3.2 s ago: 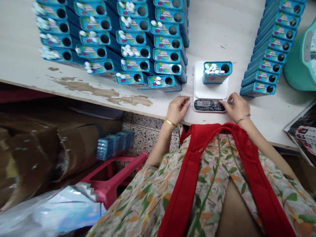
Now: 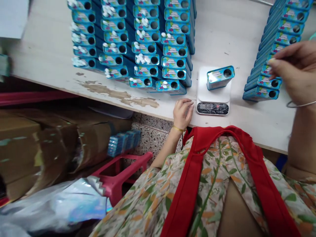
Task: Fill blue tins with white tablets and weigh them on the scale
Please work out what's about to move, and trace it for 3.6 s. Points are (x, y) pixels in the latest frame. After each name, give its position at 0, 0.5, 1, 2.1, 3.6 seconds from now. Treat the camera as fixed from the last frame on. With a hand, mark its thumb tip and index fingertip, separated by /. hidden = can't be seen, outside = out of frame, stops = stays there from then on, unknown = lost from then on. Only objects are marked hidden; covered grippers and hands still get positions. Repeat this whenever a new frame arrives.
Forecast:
blue tin: (220, 77) (220, 77) (220, 77) (234, 92) (261, 104)
blue tin: hidden outside outside outside (224, 81)
left hand: (192, 106)/(193, 104) (192, 106)/(194, 104) (194, 98)/(195, 93) (239, 101)/(238, 84) (223, 82)/(220, 82)
right hand: (258, 66)/(261, 64) (223, 72)/(226, 73) (246, 103)/(244, 107) (244, 115)/(241, 119) (248, 121)/(242, 121)

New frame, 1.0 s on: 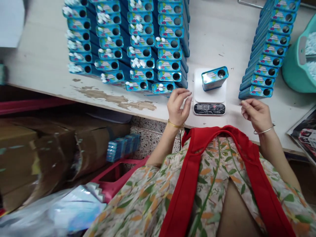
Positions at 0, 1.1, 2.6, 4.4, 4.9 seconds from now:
blue tin: (215, 78) (229, 92) (256, 102) stops
blue tin: outside outside (219, 81) (215, 79) (215, 79)
left hand: (190, 98)/(191, 94) (235, 100)/(233, 83) (219, 82)/(216, 82) (213, 88)/(213, 69) (192, 96)/(193, 94)
right hand: (241, 101)/(241, 106) (241, 114)/(238, 118) (245, 120)/(240, 120) (303, 49)/(305, 45) (296, 69)/(298, 68)

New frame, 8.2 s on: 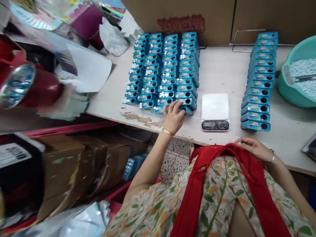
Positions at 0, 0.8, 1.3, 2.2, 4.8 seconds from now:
blue tin: (182, 110) (215, 101) stops
handful of white tablets: hidden (239, 137) (239, 110) (226, 92) hidden
left hand: (186, 113)/(185, 114) (215, 102)/(214, 96) (197, 123)/(197, 123) stops
right hand: (237, 142)/(235, 144) (234, 138)/(232, 136) (231, 111)/(233, 111) (219, 99)/(219, 96) unknown

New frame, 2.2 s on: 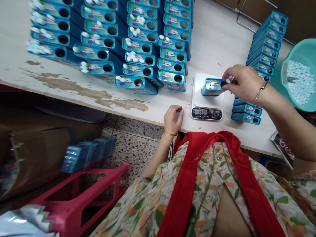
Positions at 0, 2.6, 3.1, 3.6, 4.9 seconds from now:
left hand: (182, 111)/(182, 109) (183, 110)/(183, 110) (182, 110)/(183, 110) (182, 111)/(182, 110) (215, 105)/(211, 84)

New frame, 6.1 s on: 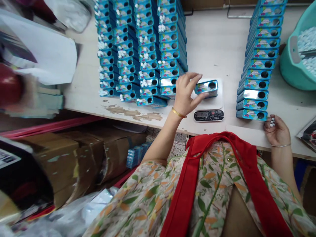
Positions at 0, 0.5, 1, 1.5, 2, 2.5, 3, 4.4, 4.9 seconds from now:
blue tin: (206, 88) (229, 25) (239, 8) stops
blue tin: (169, 91) (169, 91) (169, 91) (177, 91) (211, 86) (205, 86) stops
handful of white tablets: (272, 122) (268, 124) (271, 123) (283, 123) (267, 123) (231, 98) (218, 77) hidden hidden
left hand: (206, 92)/(204, 78) (223, 31)/(228, 19) (209, 33)/(209, 28) (182, 93)/(181, 94) (214, 89)/(215, 83) (186, 116)/(186, 114) stops
right hand: (274, 115)/(272, 116) (271, 119)/(266, 118) (271, 118)/(270, 117) (285, 120)/(282, 117) (264, 123)/(260, 117) (219, 103)/(223, 101) (214, 84)/(212, 84) unknown

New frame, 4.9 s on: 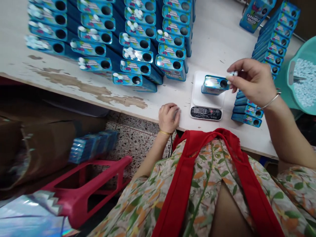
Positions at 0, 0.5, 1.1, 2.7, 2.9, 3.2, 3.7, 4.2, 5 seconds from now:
handful of white tablets: hidden hidden hidden hidden hidden (284, 67) (231, 80) (233, 78) (258, 102)
right hand: (224, 79)/(228, 75) (220, 85)/(220, 84) (225, 80)/(229, 84) (294, 76)/(299, 76) (301, 76)/(308, 79) (276, 64)/(279, 67) (221, 84)/(220, 85) (221, 83)/(223, 84) (250, 92)/(249, 89)

